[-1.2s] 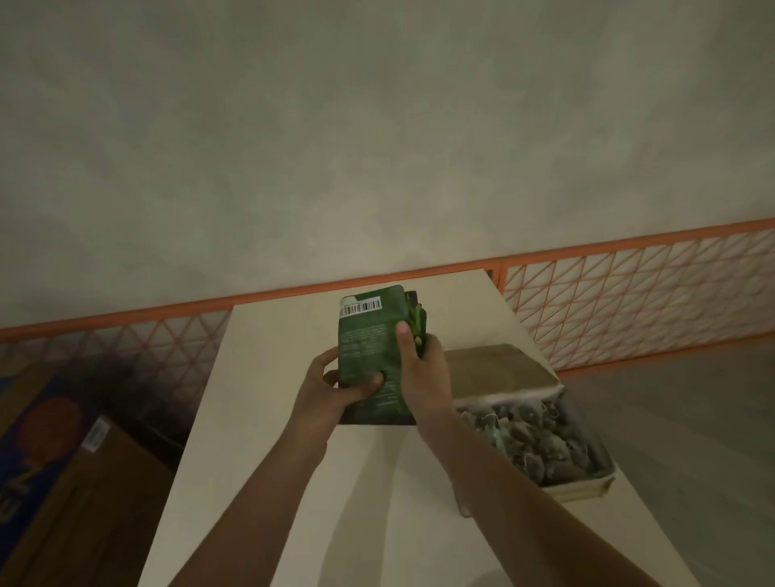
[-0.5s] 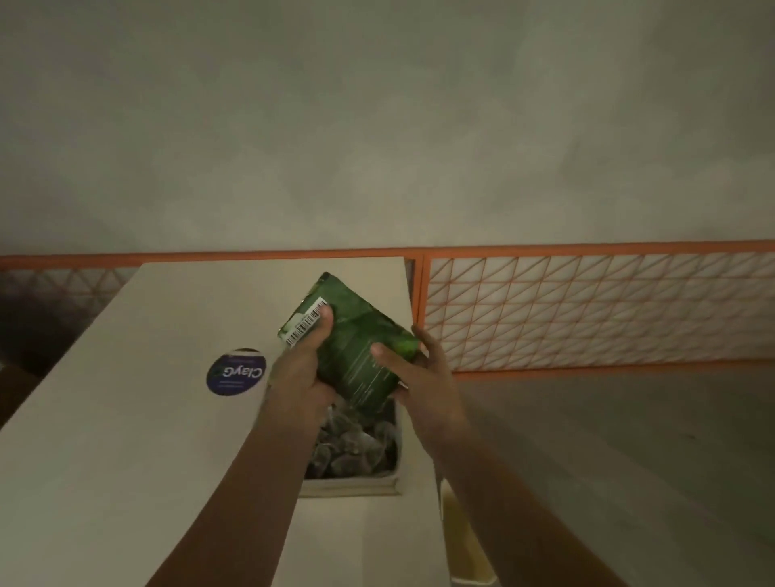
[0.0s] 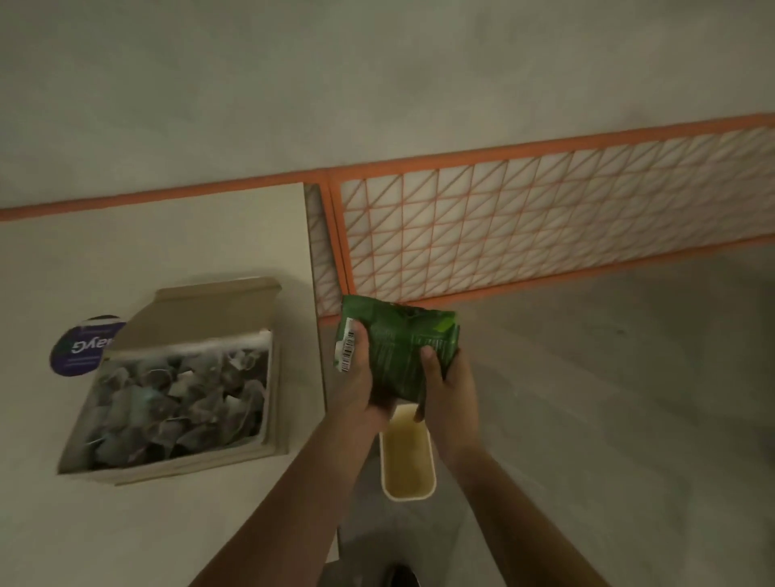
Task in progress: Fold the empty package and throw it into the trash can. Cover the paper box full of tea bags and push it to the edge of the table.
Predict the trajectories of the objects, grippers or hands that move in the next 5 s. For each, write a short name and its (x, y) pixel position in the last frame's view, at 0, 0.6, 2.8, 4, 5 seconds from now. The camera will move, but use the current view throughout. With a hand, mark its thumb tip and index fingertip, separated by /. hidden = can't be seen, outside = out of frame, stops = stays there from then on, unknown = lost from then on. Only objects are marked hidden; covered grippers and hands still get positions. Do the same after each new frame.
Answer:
green empty tea package: (397, 349) (427, 419) (338, 489) hidden hidden
striped cardboard box of tea bags: (176, 405) (176, 405) (202, 401) (215, 402) (171, 415)
left hand: (360, 318)/(391, 327) (397, 413)/(418, 426) (115, 381)/(129, 369) (96, 345)/(115, 341) (16, 441)/(37, 425)
right hand: (426, 346)/(423, 345) (449, 429)/(446, 423) (257, 356)/(265, 338) (258, 317)/(266, 302) (229, 389)/(251, 367)

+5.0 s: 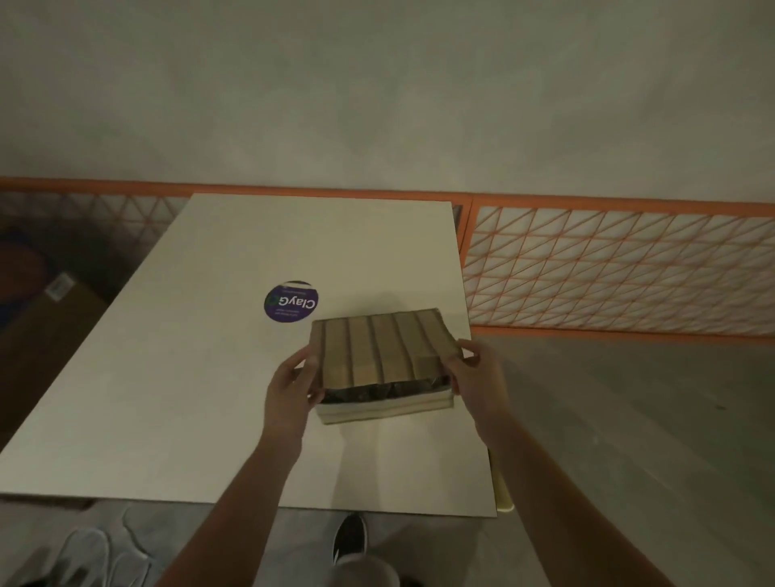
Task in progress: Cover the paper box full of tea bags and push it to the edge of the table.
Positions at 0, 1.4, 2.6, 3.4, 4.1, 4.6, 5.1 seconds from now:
striped cardboard box of tea bags: (384, 367) (317, 371) (211, 306) (183, 247) (206, 200) (212, 184) (219, 187)
left hand: (310, 355)/(316, 349) (269, 392)/(259, 380) (168, 319)/(164, 311) (158, 260)/(150, 252) (188, 222)/(180, 201) (189, 199)/(185, 178) (194, 207)/(179, 186)
right hand: (446, 357)/(455, 344) (376, 392)/(376, 369) (236, 321)/(262, 312) (194, 261)/(240, 249) (216, 211)/(257, 197) (227, 194)/(263, 183) (229, 194)/(264, 184)

